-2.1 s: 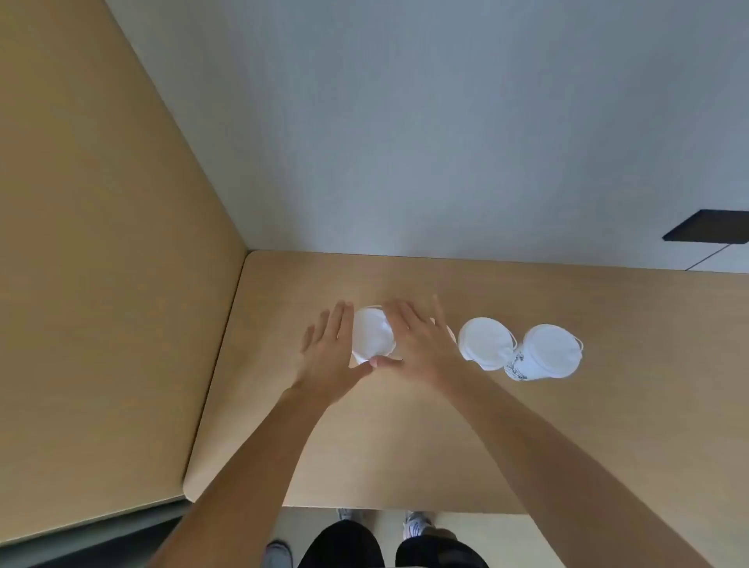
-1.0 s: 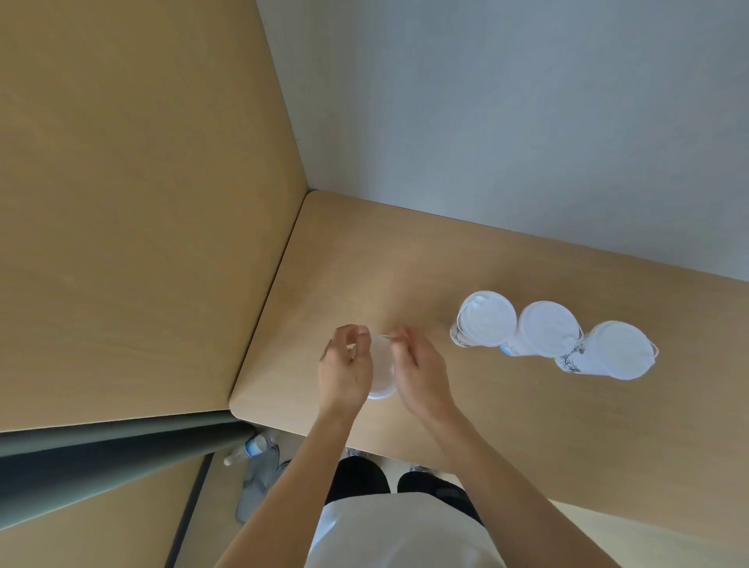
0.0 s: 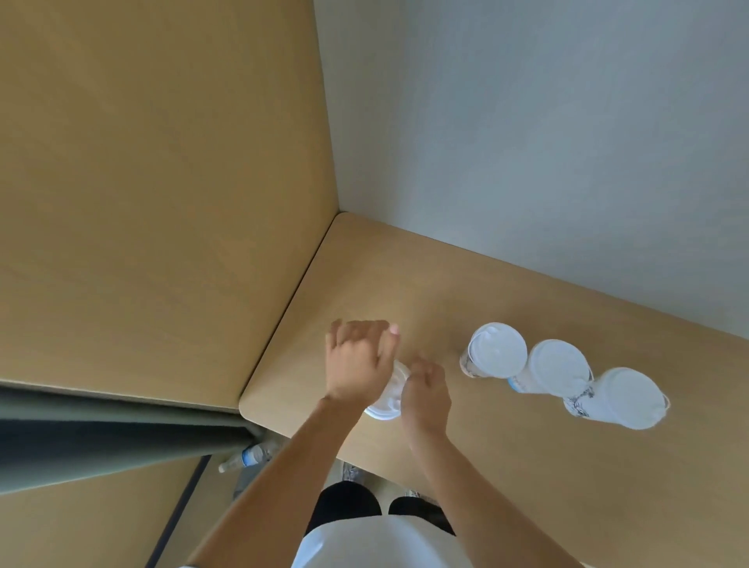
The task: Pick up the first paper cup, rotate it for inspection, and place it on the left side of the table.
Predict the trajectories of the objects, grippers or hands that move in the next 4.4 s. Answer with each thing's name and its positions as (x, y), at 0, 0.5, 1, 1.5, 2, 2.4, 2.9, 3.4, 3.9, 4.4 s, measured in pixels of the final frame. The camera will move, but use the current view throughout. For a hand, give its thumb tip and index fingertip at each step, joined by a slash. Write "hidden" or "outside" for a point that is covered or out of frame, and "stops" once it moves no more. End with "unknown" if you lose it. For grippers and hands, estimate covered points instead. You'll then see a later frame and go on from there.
white lidded paper cup: (385, 392) (386, 384) (384, 384) (378, 387) (373, 389) (368, 391) (384, 367) (449, 365) (481, 357) (502, 372)
left hand: (388, 325)/(383, 342) (354, 340)/(376, 362) (362, 319)/(382, 335) (346, 368)/(359, 381) (361, 389)/(360, 377) (362, 400)/(378, 377) (342, 356)/(349, 363) (395, 317)/(403, 345) (417, 323)/(422, 333) (431, 372)/(428, 327)
right hand: (421, 359)/(411, 359) (409, 361)/(390, 374) (417, 355)/(419, 359) (357, 374)/(365, 377) (333, 375)/(352, 330) (359, 390)/(369, 383) (395, 335)/(390, 338) (498, 329)/(477, 314) (539, 334)/(517, 306) (564, 349)/(545, 316)

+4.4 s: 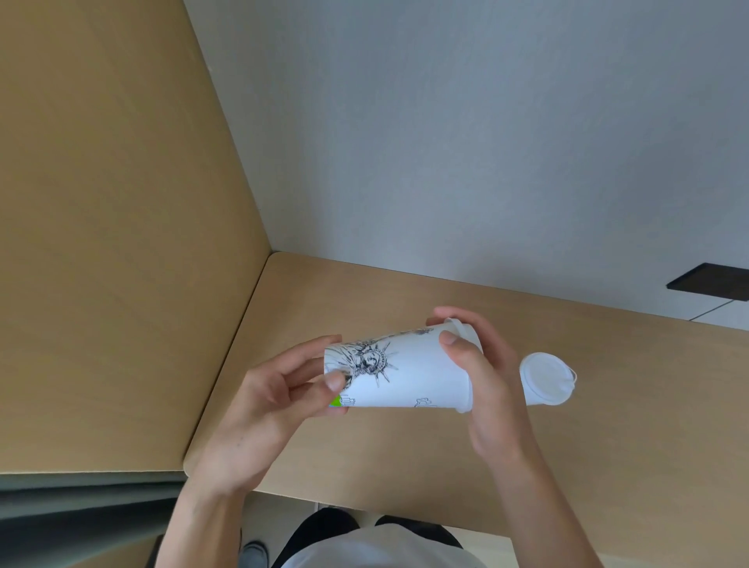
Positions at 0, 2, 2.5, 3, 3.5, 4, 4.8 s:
white lidded paper cup: (404, 370) (440, 361) (513, 353) (476, 353) (435, 331) (308, 321) (293, 337)
left hand: (339, 381)/(342, 343) (383, 386)/(381, 335) (559, 392)/(531, 300) (483, 387)/(459, 322) (456, 360)/(439, 324) (279, 329)/(298, 311) (268, 341)/(282, 326)
right hand: (443, 340)/(431, 316) (496, 342)/(482, 312) unknown

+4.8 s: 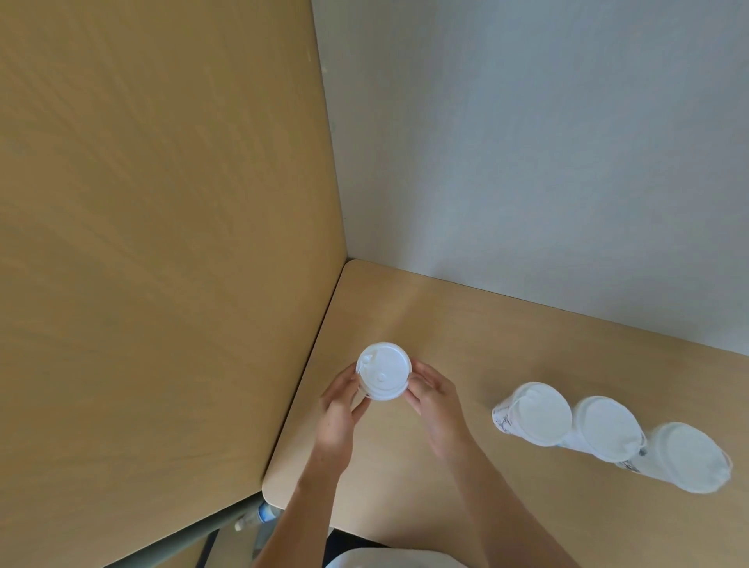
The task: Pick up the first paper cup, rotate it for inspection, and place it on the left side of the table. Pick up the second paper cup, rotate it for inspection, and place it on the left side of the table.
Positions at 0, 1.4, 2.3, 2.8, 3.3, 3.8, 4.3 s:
white lidded paper cup: (534, 415) (535, 412) (498, 453) (506, 448) (501, 444) (496, 457) (492, 450)
left hand: (358, 378)/(372, 360) (526, 412)/(510, 394) (494, 443)/(475, 425) (488, 397)/(501, 439) (473, 402)/(489, 439) (553, 415)/(504, 407) (461, 410)/(477, 421)
right hand: (408, 381)/(394, 365) (562, 411)/(559, 392) (531, 441)/(528, 432) (533, 423)/(514, 437) (530, 432)/(522, 453) (546, 448)/(522, 449) (515, 408)/(490, 420)

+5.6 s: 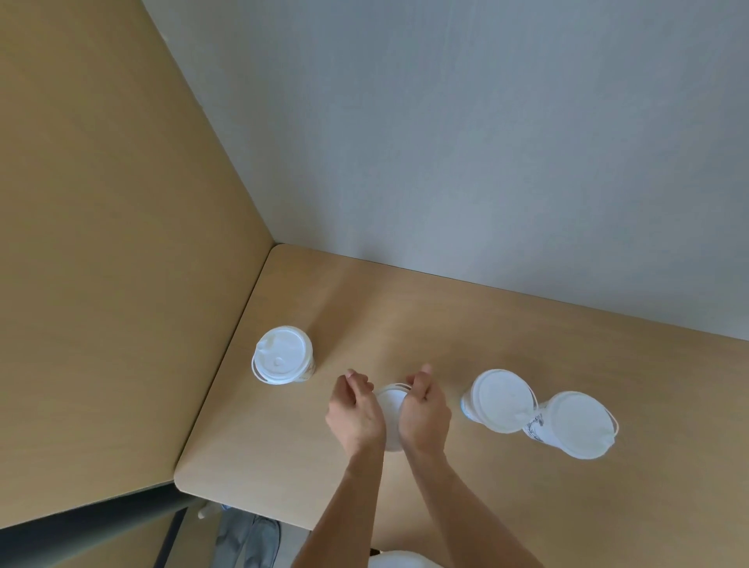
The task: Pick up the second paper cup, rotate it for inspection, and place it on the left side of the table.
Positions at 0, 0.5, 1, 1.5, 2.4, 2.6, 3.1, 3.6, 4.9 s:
white lidded paper cup: (392, 416) (375, 412) (370, 414) (405, 413) (434, 410) (423, 413) (430, 412) (435, 424) (445, 417)
left hand: (344, 373)/(367, 381) (346, 393)/(370, 404) (351, 419)/(374, 418) (334, 412)/(353, 404) (339, 418)/(355, 351) (329, 388)/(351, 354) (351, 407)/(350, 354) (325, 407)/(348, 360) (342, 444)/(347, 369)
right hand: (431, 373)/(407, 384) (364, 415)/(367, 398) (362, 413)/(375, 409) (435, 361)/(424, 369) (507, 370)/(478, 348) (489, 380)/(466, 351) (501, 392)/(472, 343) (503, 406)/(489, 342) (519, 405)/(500, 333)

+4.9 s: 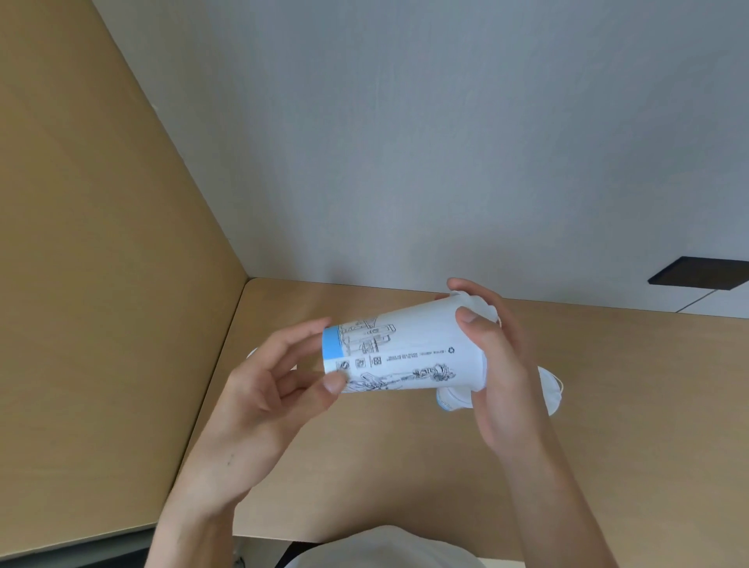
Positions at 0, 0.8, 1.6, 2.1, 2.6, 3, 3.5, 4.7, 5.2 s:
white lidded paper cup: (410, 348) (395, 347) (391, 359) (464, 365) (439, 353) (434, 361) (368, 413) (259, 454) (251, 458)
left hand: (336, 382)/(333, 332) (326, 361)/(317, 326) (326, 384)/(319, 336) (497, 420)/(477, 316) (441, 387)/(416, 316) (452, 386)/(446, 362) (346, 423)/(352, 403) (222, 446)/(215, 436) (389, 384)/(394, 382)
right hand: (454, 319)/(440, 284) (447, 331)/(431, 291) (442, 337)/(430, 303) unknown

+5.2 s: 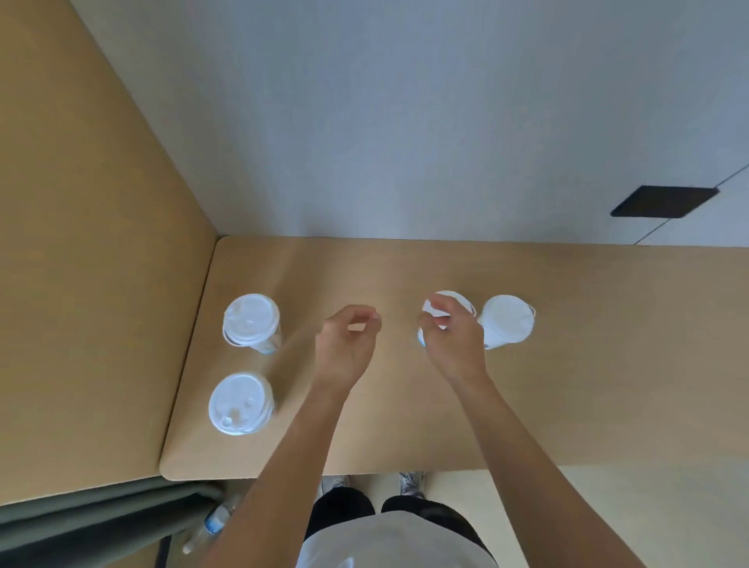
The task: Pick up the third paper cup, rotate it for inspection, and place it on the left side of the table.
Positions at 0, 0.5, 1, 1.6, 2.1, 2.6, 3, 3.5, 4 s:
white lidded paper cup: (445, 316) (448, 316) (416, 368) (414, 366) (415, 365) (416, 371) (410, 371) (408, 375) (401, 382)
left hand: (376, 318)/(381, 315) (432, 324)/(429, 316) (398, 376)/(398, 365) (385, 329)/(397, 354) (388, 326)/(396, 350) (366, 333)/(383, 355) (380, 355)/(397, 368) (351, 324)/(383, 337) (373, 359)/(391, 366)
right hand: (425, 315)/(429, 297) (466, 323)/(461, 310) (438, 368)/(432, 356) (430, 341)/(418, 357) (432, 344)/(417, 354) (439, 327)/(433, 352) (429, 340)/(413, 349) (409, 333)/(403, 339) (388, 345)/(399, 369)

